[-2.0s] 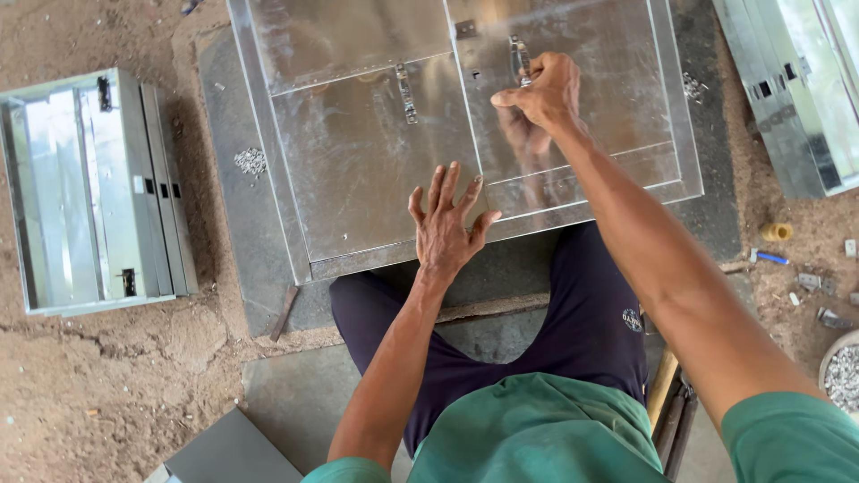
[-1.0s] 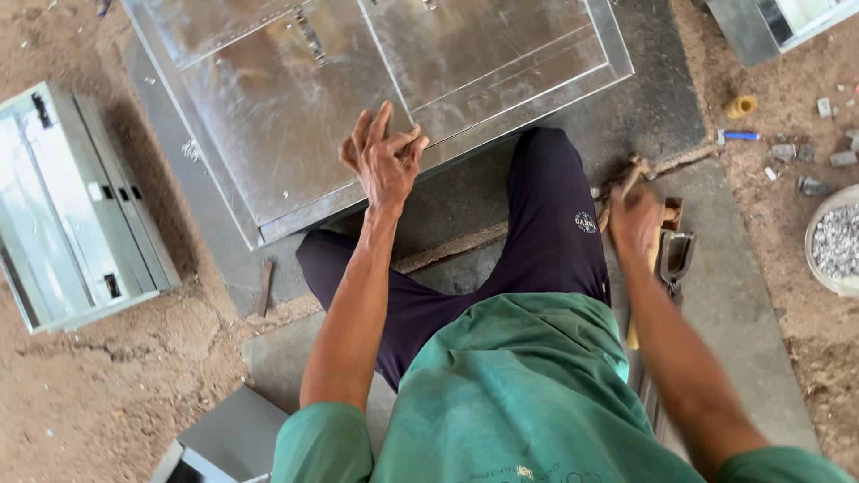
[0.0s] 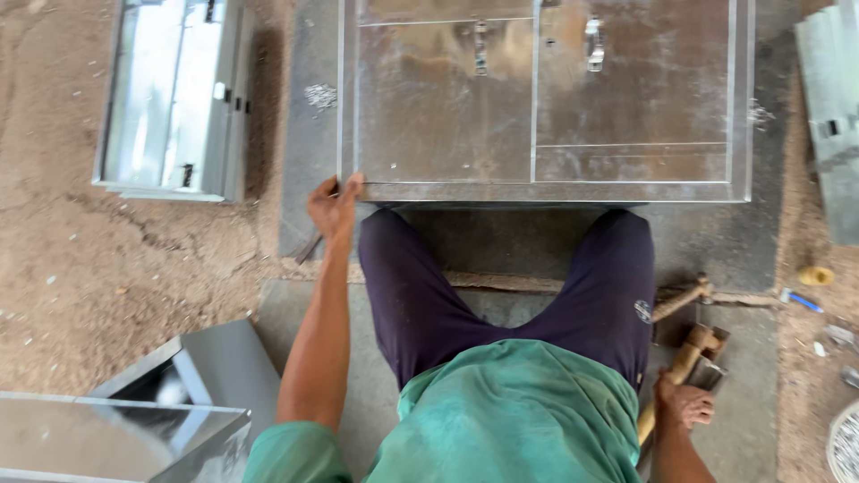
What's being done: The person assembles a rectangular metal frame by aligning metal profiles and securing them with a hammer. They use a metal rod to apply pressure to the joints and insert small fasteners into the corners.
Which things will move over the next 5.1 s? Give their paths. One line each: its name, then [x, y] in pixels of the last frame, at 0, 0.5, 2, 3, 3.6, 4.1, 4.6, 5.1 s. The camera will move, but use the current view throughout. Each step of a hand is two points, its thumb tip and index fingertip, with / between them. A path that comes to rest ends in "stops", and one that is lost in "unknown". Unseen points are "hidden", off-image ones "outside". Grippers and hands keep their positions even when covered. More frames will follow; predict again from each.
wooden-handled mallet: [678, 373] [687, 365] outside outside [789, 51] [778, 71] [748, 352] [704, 366]
left hand: [353, 178]/[346, 191] [355, 181]/[344, 178] outside outside [498, 45]/[473, 46] [489, 51]/[472, 56] [573, 231]/[563, 187] [704, 276]/[689, 263]
right hand: [660, 361]/[712, 388] [644, 379]/[684, 385] outside outside [741, 86]/[768, 97] [752, 85]/[767, 101] [740, 344]/[738, 359] [785, 349]/[775, 353]

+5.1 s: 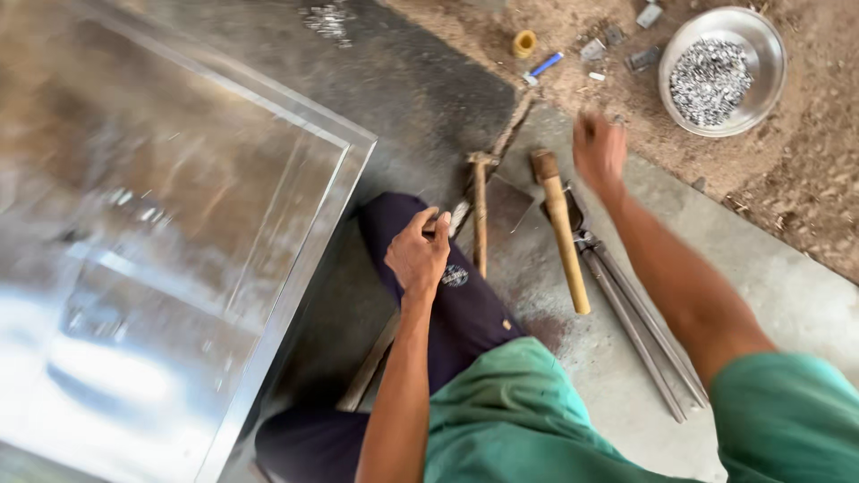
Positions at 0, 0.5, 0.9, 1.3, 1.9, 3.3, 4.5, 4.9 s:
metal door panel with handle and keyhole: [188, 168] [188, 168] [188, 168] [188, 168] [188, 168] [188, 168] [188, 168] [136, 183]
blue marker pen: [544, 66] [544, 66] [544, 66] [544, 66] [308, 290] hidden [76, 172] [121, 202]
small sheet-metal piece: [431, 228] [402, 205] [404, 207] [415, 228] [318, 323] [88, 246] [60, 287] [60, 287]
left hand: [441, 212]/[427, 210] [420, 185]/[407, 186] [413, 200]/[399, 187] [417, 227]/[412, 216] [330, 316]/[310, 300] [90, 251]/[85, 254] [49, 287]/[37, 290] [50, 345]/[18, 353]

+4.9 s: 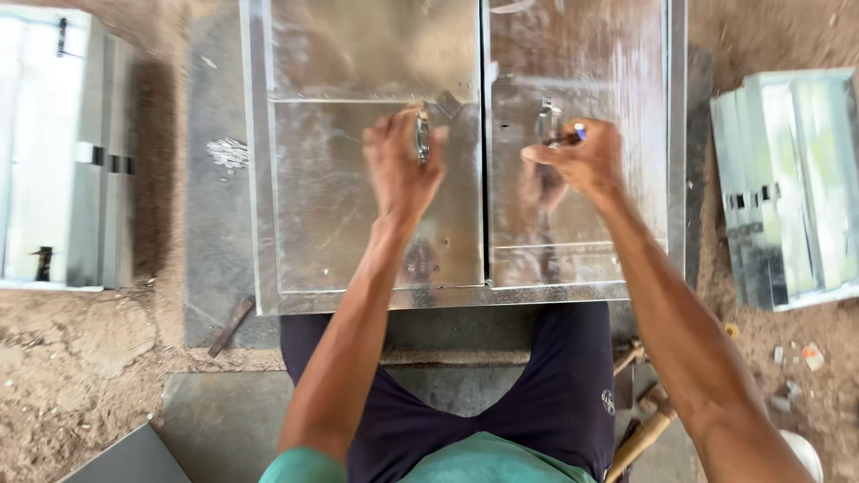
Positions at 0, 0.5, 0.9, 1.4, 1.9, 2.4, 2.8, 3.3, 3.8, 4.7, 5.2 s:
metal door panel with handle and keyhole: [577, 127] [281, 287] [122, 357] [143, 359] [88, 457] outside outside outside outside outside hidden
metal door panel with handle and cross seam: [376, 114] [376, 114] [376, 114] [376, 114] [386, 168] outside outside outside stops
blue marker pen: [577, 133] [571, 94] [528, 109] [500, 204] [377, 264] [177, 362] [148, 453] [642, 434] hidden hidden hidden
left hand: [440, 129]/[420, 104] outside/[191, 396] [198, 453]/[144, 421] [221, 450]/[154, 448] outside [273, 441]/[257, 412] [257, 439]/[263, 415] [407, 365]/[399, 338] [406, 346]/[396, 308] outside outside
right hand: [538, 143]/[561, 144] [539, 101]/[531, 83] [508, 140]/[527, 132] [471, 194]/[472, 179] [508, 174]/[511, 161] [173, 429]/[173, 408] outside/[115, 481] [674, 429]/[655, 420] outside outside outside

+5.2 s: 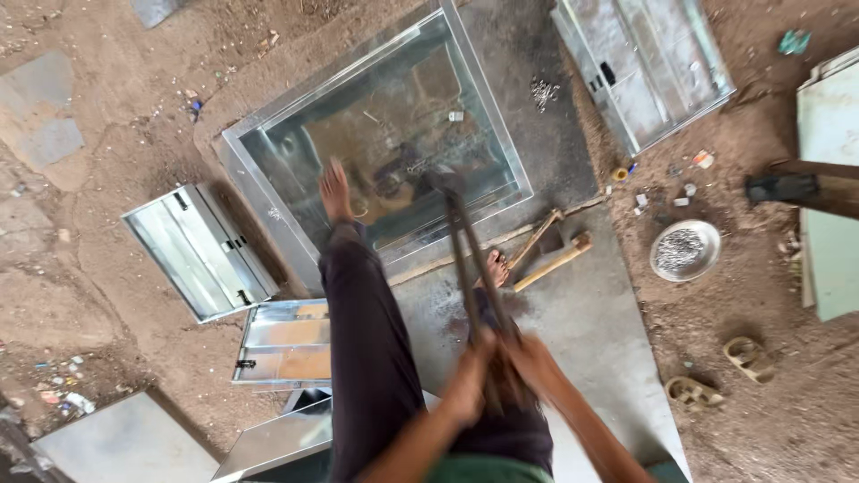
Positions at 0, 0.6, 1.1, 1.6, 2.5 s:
long-handled metal shears: [470, 268] [389, 167] [388, 202] [412, 173] [413, 172]
left hand: [488, 330]/[497, 343] [353, 213]/[362, 228] [358, 239]/[360, 257] [381, 187]/[391, 210] [389, 169]/[411, 192]
right hand: [500, 341]/[498, 351] [383, 181]/[382, 202] [380, 203]/[377, 217] [370, 233]/[368, 250] [375, 226]/[379, 239]

